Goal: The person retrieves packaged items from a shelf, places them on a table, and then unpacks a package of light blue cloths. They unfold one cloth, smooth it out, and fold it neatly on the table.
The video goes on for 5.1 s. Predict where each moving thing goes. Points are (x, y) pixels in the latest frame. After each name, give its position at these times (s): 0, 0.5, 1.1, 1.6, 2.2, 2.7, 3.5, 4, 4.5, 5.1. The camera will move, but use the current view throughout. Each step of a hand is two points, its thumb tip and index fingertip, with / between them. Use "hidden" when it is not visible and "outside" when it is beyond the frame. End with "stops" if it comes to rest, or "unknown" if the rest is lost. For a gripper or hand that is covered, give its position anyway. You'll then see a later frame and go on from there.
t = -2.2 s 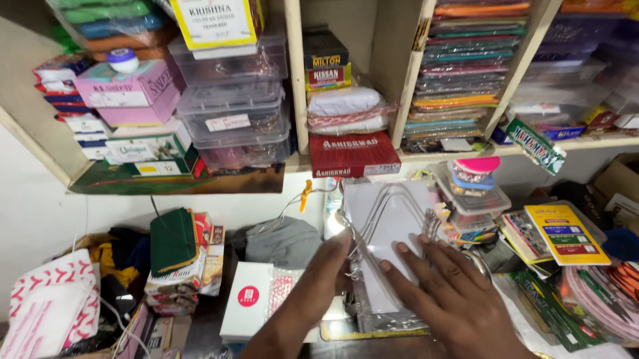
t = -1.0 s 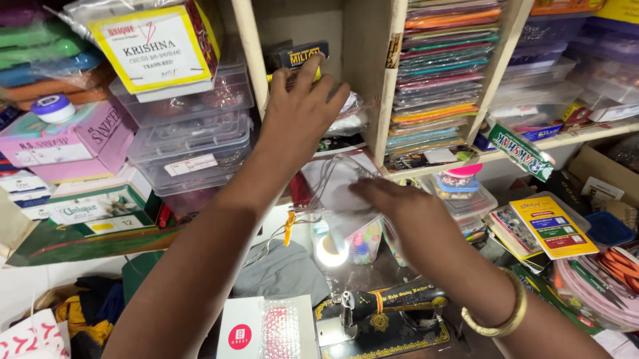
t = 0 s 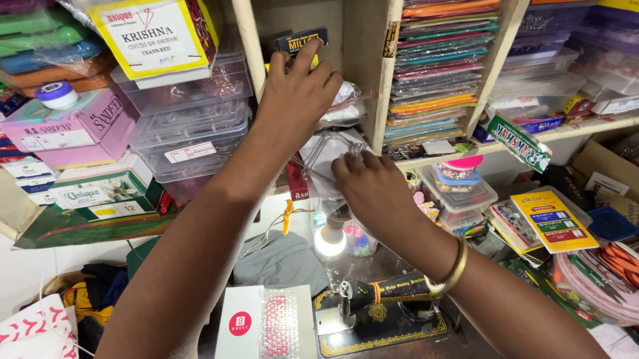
bunch of clear plastic packets with white cloth: (329, 162) (327, 148) (324, 146) (315, 144) (324, 142) (333, 141) (333, 141) hidden hidden hidden
stacked black Milton and yellow Kissan boxes: (300, 46) (298, 47) (296, 38) (294, 30) (295, 37) (297, 71) (297, 71) hidden hidden hidden
plastic-wrapped white cloth bundle: (341, 101) (342, 100) (342, 95) (341, 84) (340, 87) (320, 116) (320, 116) hidden hidden hidden
left hand: (316, 112)/(331, 79) (318, 101)/(330, 78) (318, 93)/(332, 69) (315, 85)/(330, 59) (322, 104)/(333, 66) (310, 170)/(315, 155) (281, 338)/(285, 300) outside outside outside
right hand: (354, 182)/(349, 168) (327, 173)/(333, 168) (347, 165)/(318, 147) (343, 182)/(300, 153) (308, 131)/(297, 127) (351, 166)/(331, 155) (392, 326)/(375, 301) outside outside outside

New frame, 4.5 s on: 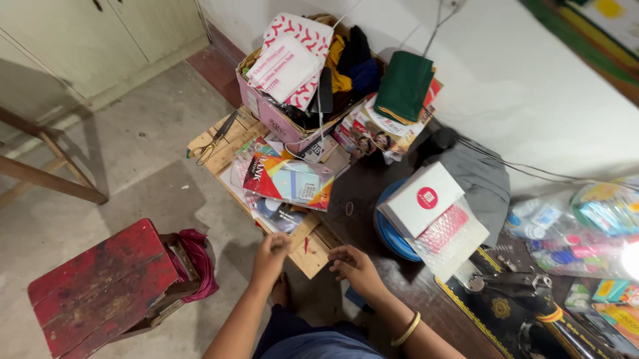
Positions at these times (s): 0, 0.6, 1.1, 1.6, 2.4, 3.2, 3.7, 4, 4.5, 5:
red and orange SHANK plastic packet: (288, 181) (274, 182) (175, 269) outside outside outside outside outside outside outside
left hand: (293, 236)/(291, 226) (264, 187)/(263, 186) (145, 284)/(151, 267) outside outside outside outside outside outside outside
right hand: (333, 260)/(327, 250) (339, 248)/(334, 246) (190, 266)/(183, 252) outside outside outside outside outside outside outside

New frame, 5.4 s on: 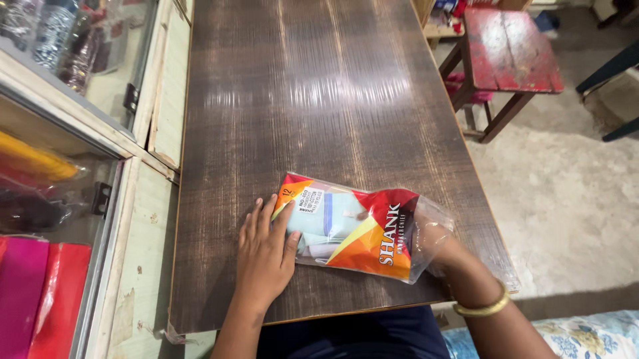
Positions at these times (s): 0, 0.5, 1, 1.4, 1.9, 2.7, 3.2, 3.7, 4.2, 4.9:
red and orange SHANK plastic packet: (354, 229) (349, 219) (307, 194) (285, 196) (275, 222) (289, 225) (261, 86) (258, 46) (295, 55) outside
light blue handkerchief: hidden (262, 201) (262, 201) (262, 201) (254, 218) (276, 244) (398, 213) (415, 216) (439, 215) outside
stack of striped mint and lavender handkerchiefs: hidden (425, 228) (439, 185) (416, 196) (390, 209) stops
left hand: (298, 231)/(289, 201) (288, 225)/(274, 194) (256, 216)/(232, 191) (233, 219)/(202, 196) (206, 221)/(199, 210) (209, 214)/(208, 203) (209, 131)/(183, 122) (267, 106)/(257, 82) (263, 102)/(262, 91) outside
right hand: (392, 218)/(372, 209) (429, 218)/(423, 202) (482, 186)/(483, 168) (445, 182)/(448, 162) (360, 221)/(353, 207) (317, 251)/(311, 223) (399, 217)/(399, 198) (418, 226)/(421, 207) (438, 230)/(435, 213) outside

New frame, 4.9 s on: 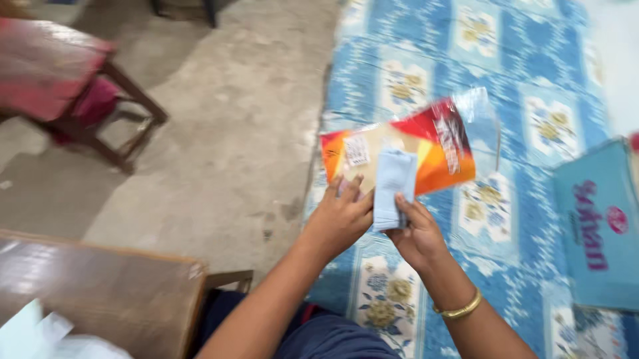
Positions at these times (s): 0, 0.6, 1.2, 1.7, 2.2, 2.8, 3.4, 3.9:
red and orange SHANK plastic packet: (409, 148) (433, 240) hidden hidden hidden hidden hidden hidden
light blue handkerchief: (394, 188) (467, 215) outside outside outside outside outside outside
stack of striped mint and lavender handkerchiefs: (45, 339) (45, 339) (45, 339) outside outside stops
left hand: (363, 219)/(371, 207) (328, 270)/(337, 254) outside outside outside outside outside outside
right hand: (399, 200)/(390, 195) (477, 224)/(489, 224) outside outside outside outside outside outside

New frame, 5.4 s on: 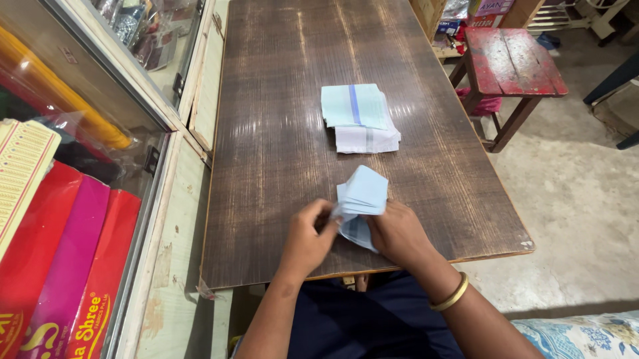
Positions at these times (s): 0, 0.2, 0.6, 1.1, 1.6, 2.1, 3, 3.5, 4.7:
light blue handkerchief: (361, 202) (349, 203) (342, 204) (340, 205) (336, 207) (337, 209) (339, 211) (336, 213) (333, 208)
left hand: (342, 220)/(337, 214) (320, 204)/(319, 202) (296, 208)/(280, 194) (308, 232)/(306, 207) (339, 216)/(339, 188) (343, 212)/(339, 177) (302, 162)/(303, 164) (275, 155)/(279, 151) (302, 234)/(302, 223)
right hand: (365, 217)/(365, 209) (391, 197)/(395, 194) (403, 214)/(408, 195) (361, 242)/(358, 224) (351, 248)/(347, 217) (351, 248)/(346, 216) (350, 248)/(347, 220) (350, 249)/(347, 221) (380, 210)/(395, 185)

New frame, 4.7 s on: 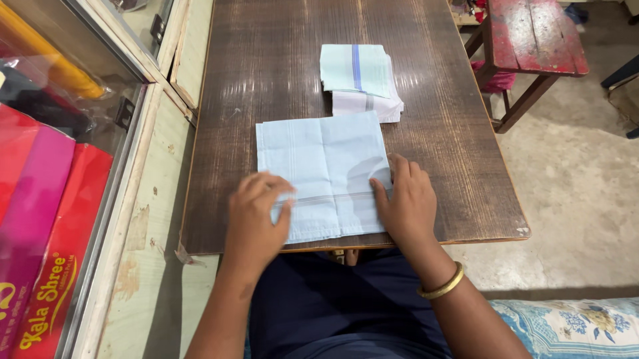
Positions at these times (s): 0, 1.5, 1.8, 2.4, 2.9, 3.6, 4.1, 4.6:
light blue handkerchief: (323, 177) (323, 176) (339, 173) (317, 186) stops
left hand: (288, 203)/(290, 191) (314, 233)/(313, 205) (328, 219)/(321, 181) (284, 164)/(272, 144) (335, 209)/(324, 173) (363, 237)/(353, 213) (366, 233)/(363, 223) (338, 216)/(330, 184)
right hand: (373, 182)/(391, 157) (372, 186)/(392, 162) (386, 165)/(390, 168) (361, 215)/(362, 187) (378, 203)/(384, 185) (391, 212)/(382, 203) (393, 214)/(391, 201) (361, 122)/(357, 85)

